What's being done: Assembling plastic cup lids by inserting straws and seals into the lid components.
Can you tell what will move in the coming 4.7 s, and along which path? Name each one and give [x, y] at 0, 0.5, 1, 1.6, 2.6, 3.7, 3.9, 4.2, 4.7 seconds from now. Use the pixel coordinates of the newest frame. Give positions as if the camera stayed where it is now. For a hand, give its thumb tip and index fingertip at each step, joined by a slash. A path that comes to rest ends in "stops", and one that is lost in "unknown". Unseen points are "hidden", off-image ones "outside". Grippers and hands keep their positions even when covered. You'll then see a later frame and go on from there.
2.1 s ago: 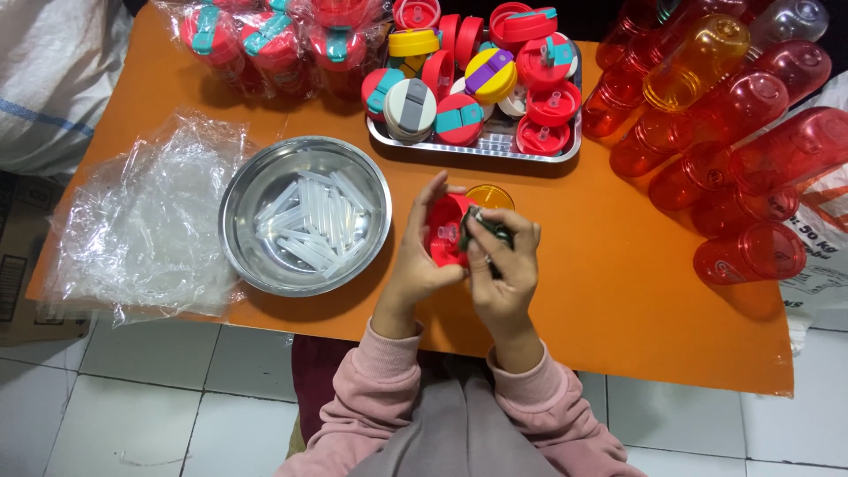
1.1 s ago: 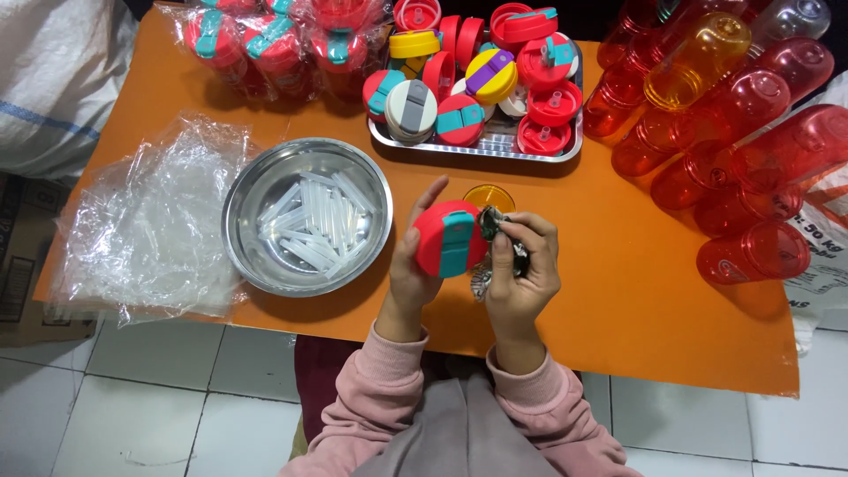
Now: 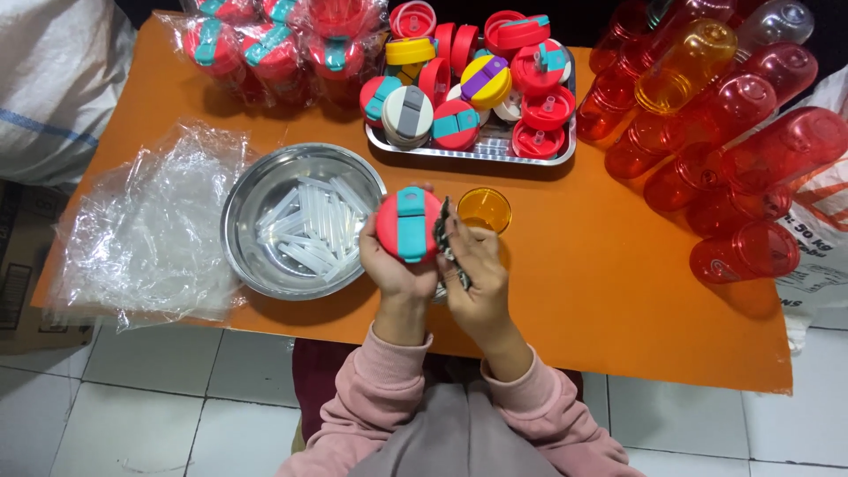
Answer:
red lid with teal flip tab: [409, 225] [418, 230] [428, 224] [433, 214] [438, 225] [448, 227] [444, 228] [446, 229] [458, 229]
green and white leaf-patterned cloth: [450, 249] [451, 250] [460, 241] [459, 242] [475, 273] [485, 241] [470, 233] [465, 230] [473, 237]
left hand: [377, 210]/[391, 195] [382, 210]/[401, 193] [386, 202]/[409, 187] [396, 203]/[422, 179] [395, 233]/[423, 196] [416, 211]/[453, 178] [410, 212]/[448, 178] [412, 211]/[453, 179] [424, 209]/[462, 182]
right hand: [438, 256]/[446, 221] [463, 246]/[456, 211] [472, 241]/[470, 205] [465, 252]/[465, 223] [473, 266]/[467, 248] [485, 225]/[472, 218] [477, 237]/[459, 227] [479, 242]/[459, 226] [485, 246]/[463, 231]

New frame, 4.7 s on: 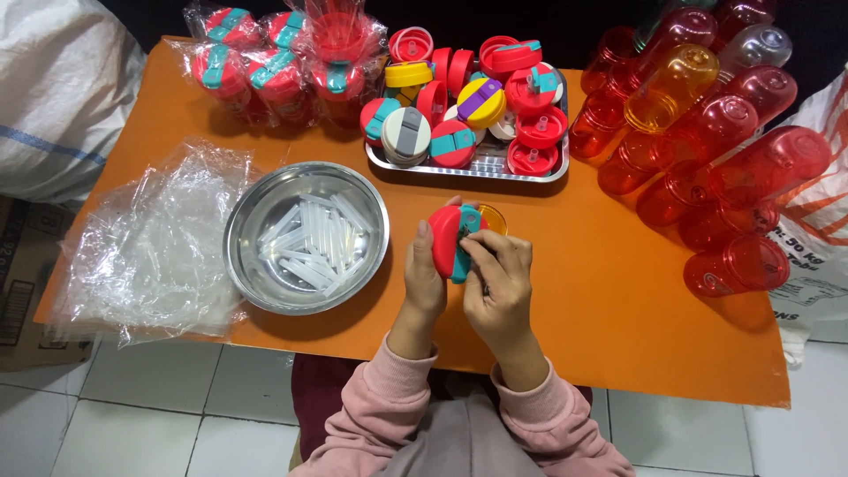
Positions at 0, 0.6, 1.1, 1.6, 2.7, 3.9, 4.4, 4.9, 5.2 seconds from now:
red lid with teal flip tab: [454, 241] [451, 245] [446, 243] [446, 252] [444, 251] [406, 225] [400, 225] [393, 223] [387, 222]
green and white leaf-patterned cloth: [469, 249] [481, 228] [470, 236] [468, 236] [472, 246] [516, 215] stops
translucent plastic straw: hidden hidden hidden hidden hidden [434, 259] [434, 255] [429, 269] [453, 276]
left hand: [421, 222]/[459, 197] [423, 226]/[462, 201] [413, 221]/[458, 198] [417, 216]/[458, 219] [407, 217]/[455, 208] [372, 223]/[382, 221] [358, 218]/[389, 208] [351, 216]/[386, 202] [341, 223]/[379, 201]
right hand: [481, 258]/[460, 243] [489, 239]/[474, 216] [479, 246]/[451, 226] [483, 240]/[454, 222] [496, 252]/[467, 239] [548, 241]/[542, 214] [428, 307]/[416, 282] [426, 297]/[423, 289] [459, 282]/[455, 282]

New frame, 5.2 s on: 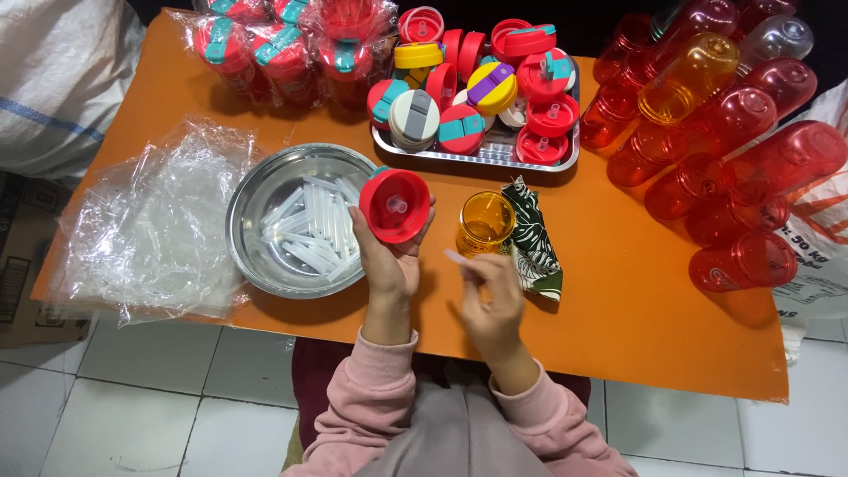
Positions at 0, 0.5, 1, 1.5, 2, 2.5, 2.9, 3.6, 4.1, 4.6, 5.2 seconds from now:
red lid with teal flip tab: [395, 205] [442, 222] [440, 230] [448, 237] [449, 235] [456, 241] stops
translucent plastic straw: [462, 261] [484, 229] [474, 238] [476, 238] [478, 234] [481, 236] [481, 236] [479, 237] stops
left hand: [349, 204]/[387, 184] [401, 210]/[439, 196] [405, 214]/[438, 199] [417, 218]/[452, 195] [411, 218]/[462, 215] [421, 209]/[472, 223] [425, 212]/[471, 224] [430, 216]/[472, 226] [432, 213]/[471, 222] [432, 216]/[469, 224] [437, 220]/[465, 224]
right hand: [467, 268]/[463, 268] [497, 245]/[499, 244] [495, 245]/[493, 234] [493, 241]/[490, 238] [496, 228]/[497, 237] [501, 229]/[500, 242] [504, 236]/[494, 239] [492, 234]/[495, 237] [495, 236]/[490, 233] [495, 224]/[497, 236] [486, 231]/[493, 240]

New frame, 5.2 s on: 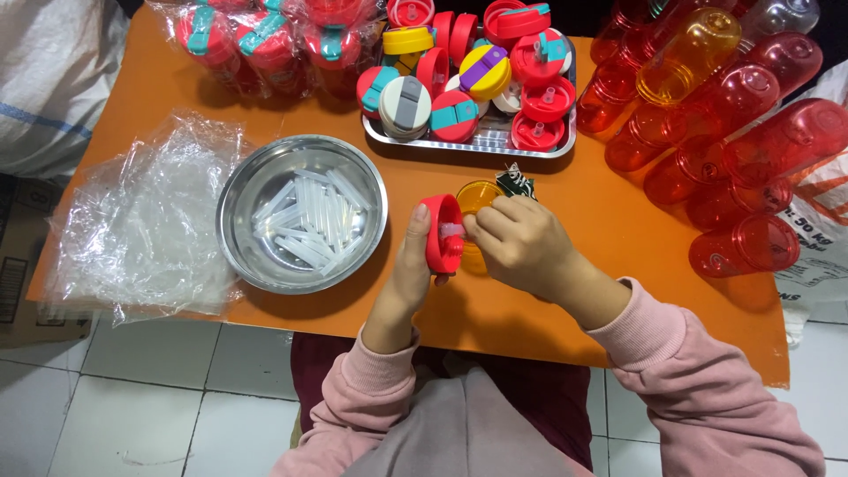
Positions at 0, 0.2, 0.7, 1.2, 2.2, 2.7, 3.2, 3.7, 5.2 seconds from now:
red lid with teal flip tab: [443, 235] [448, 234] [439, 237] [443, 245] [439, 234] [427, 234] [415, 220] [435, 231] [547, 197]
translucent plastic straw: [457, 229] [464, 230] [455, 234] [457, 242] [452, 232] [446, 234] [430, 193] [437, 207] [502, 181]
left hand: [423, 212]/[454, 216] [432, 211]/[459, 211] [416, 211]/[450, 200] [422, 222]/[456, 222] [414, 212]/[447, 214] [413, 211]/[436, 201] [364, 200]/[427, 193] [388, 205]/[433, 210] [486, 263]/[449, 178]
right hand: [471, 223]/[479, 232] [476, 224]/[486, 230] [469, 233]/[478, 237] [471, 235]/[477, 247] [464, 222]/[469, 227] [463, 230]/[461, 235] [429, 269]/[463, 192] [427, 273]/[472, 200] [521, 221]/[562, 161]

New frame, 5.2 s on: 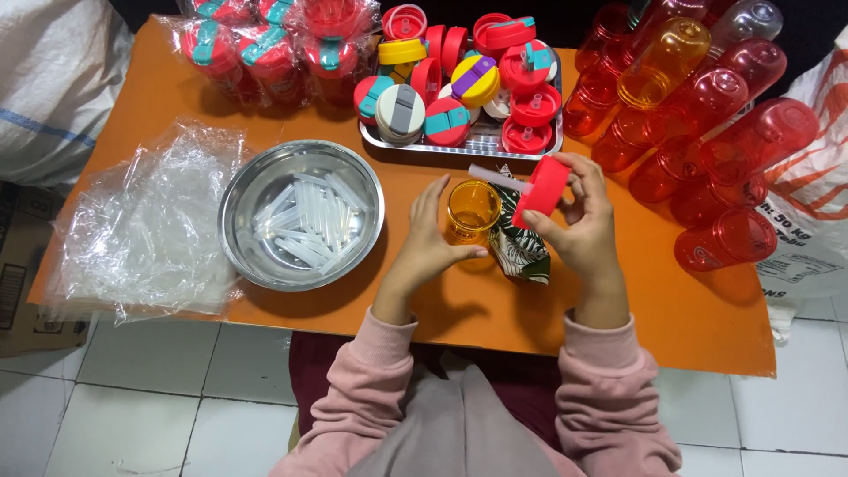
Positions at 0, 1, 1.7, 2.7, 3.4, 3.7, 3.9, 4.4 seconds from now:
red lid with teal flip tab: [542, 193] [471, 198] stops
left hand: [484, 260]/[447, 179] [486, 234]/[465, 178] [479, 231]/[466, 180] [479, 229]/[465, 176] [486, 234]/[465, 177] [487, 233]/[465, 177] [484, 233]/[463, 177] [474, 224]/[463, 178]
right hand: [518, 216]/[555, 160] [469, 230]/[454, 179] [452, 227]/[461, 180] [450, 223]/[469, 172] [466, 243]/[471, 186] [474, 234]/[471, 191] [462, 232]/[478, 191] [460, 226]/[480, 194]

